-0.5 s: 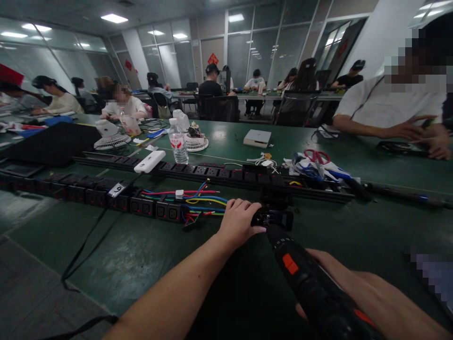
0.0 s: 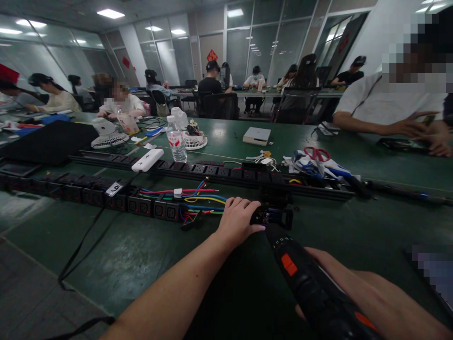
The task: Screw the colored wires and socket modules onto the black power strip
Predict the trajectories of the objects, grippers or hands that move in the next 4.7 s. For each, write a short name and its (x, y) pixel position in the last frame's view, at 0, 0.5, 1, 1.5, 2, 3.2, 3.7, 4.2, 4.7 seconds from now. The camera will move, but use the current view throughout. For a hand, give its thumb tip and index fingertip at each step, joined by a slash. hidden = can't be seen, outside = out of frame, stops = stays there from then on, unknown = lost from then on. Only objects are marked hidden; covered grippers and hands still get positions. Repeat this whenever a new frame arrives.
black and orange cordless drill: (321, 297) (325, 301) (328, 302) (325, 300) (323, 302) hidden (340, 299) (324, 268) (324, 268)
black power strip end module: (273, 216) (273, 217) (273, 217) (273, 216) (273, 216) (270, 216) (268, 226) (267, 236) (263, 232)
left hand: (264, 227)/(261, 206) (262, 226)/(261, 207) (262, 226)/(261, 206) (263, 226)/(261, 206) (262, 226)/(261, 206) (268, 229)/(257, 207) (271, 240)/(257, 215) (268, 252)/(256, 221) (269, 248)/(256, 220)
right hand: (305, 297)/(289, 250) (309, 314)/(289, 262) (310, 310)/(291, 253) (314, 327)/(289, 254) (315, 336)/(291, 262) unknown

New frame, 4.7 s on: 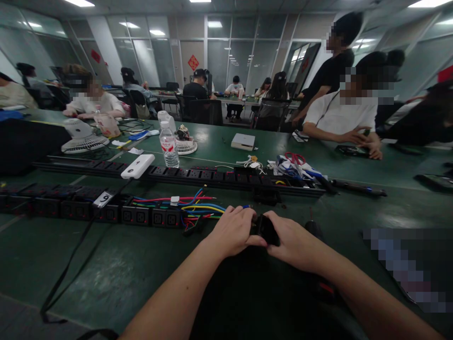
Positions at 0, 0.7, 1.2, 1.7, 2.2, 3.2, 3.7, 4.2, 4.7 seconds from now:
black power strip end module: (264, 229) (272, 244) (276, 244) (280, 244) (280, 244) (280, 244) (280, 244) (275, 238) (270, 231)
left hand: (270, 243)/(255, 219) (260, 234)/(255, 225) (257, 226)/(253, 221) (256, 228)/(254, 218) (251, 221)/(249, 220) (253, 222)/(250, 222) (251, 221)/(246, 223) (252, 220)/(247, 223) (251, 217)/(248, 222)
right hand: (266, 244)/(261, 225) (280, 257)/(264, 232) (249, 217)/(251, 219) (255, 215)/(253, 218) (260, 224)/(255, 222) (241, 260)/(246, 256) (248, 286)/(246, 257) (268, 245)/(267, 233) (269, 236)/(268, 223)

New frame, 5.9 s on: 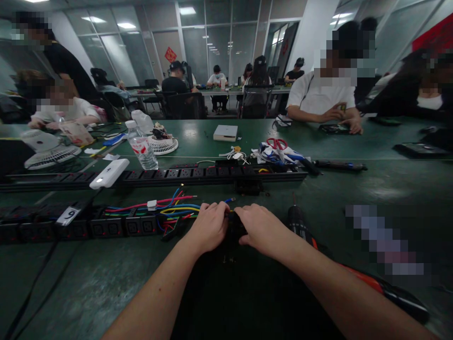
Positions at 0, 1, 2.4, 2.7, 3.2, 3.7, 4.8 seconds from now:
black and orange cordless drill: (314, 245) (314, 245) (314, 245) (314, 245) (314, 245) (314, 245) (357, 228)
black power strip end module: (236, 226) (235, 228) (239, 230) (237, 229) (238, 233) (245, 233) (245, 233)
bunch of colored wires: (184, 211) (184, 212) (184, 213) (183, 213) (177, 213) (204, 214) (204, 214)
left hand: (226, 218)/(230, 215) (226, 219)/(228, 219) (225, 222)/(229, 221) (225, 222)/(230, 220) (221, 222)/(223, 217) (233, 265)/(232, 261) (206, 204)/(203, 207)

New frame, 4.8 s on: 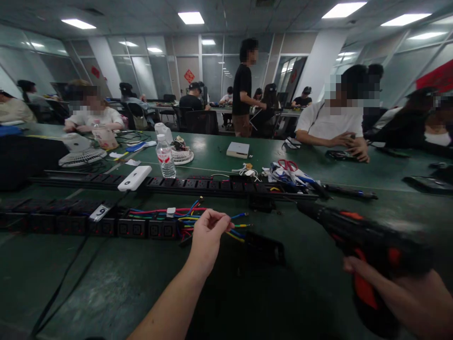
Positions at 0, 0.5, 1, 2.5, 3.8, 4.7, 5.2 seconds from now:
black and orange cordless drill: (372, 250) (304, 225) hidden (308, 254) (306, 254) (308, 253) (327, 262)
small metal screw: (231, 220) (217, 213) (224, 218) (219, 208) (218, 212) (220, 210) (241, 208)
left hand: (229, 217)/(224, 219) (216, 208)/(210, 212) (224, 214)/(219, 217) (220, 210)/(215, 207) (217, 212)/(213, 209) (221, 214)/(215, 202) (250, 252)/(250, 230)
right hand: (354, 262)/(359, 255) (301, 228)/(285, 225) unknown

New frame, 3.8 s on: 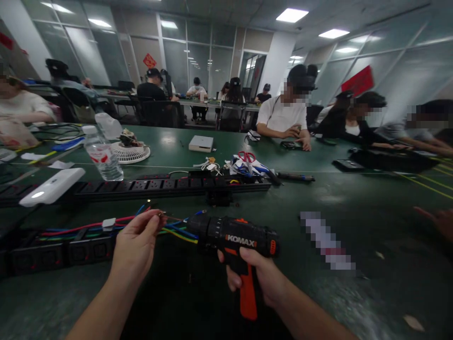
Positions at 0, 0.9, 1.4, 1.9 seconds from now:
black and orange cordless drill: (242, 247) (243, 246) (266, 251) (291, 256)
small metal screw: (162, 214) (164, 211) (188, 206) (211, 201)
left hand: (159, 215)/(157, 211) (163, 217)/(158, 203) (198, 253)/(199, 228) (195, 233)/(206, 232)

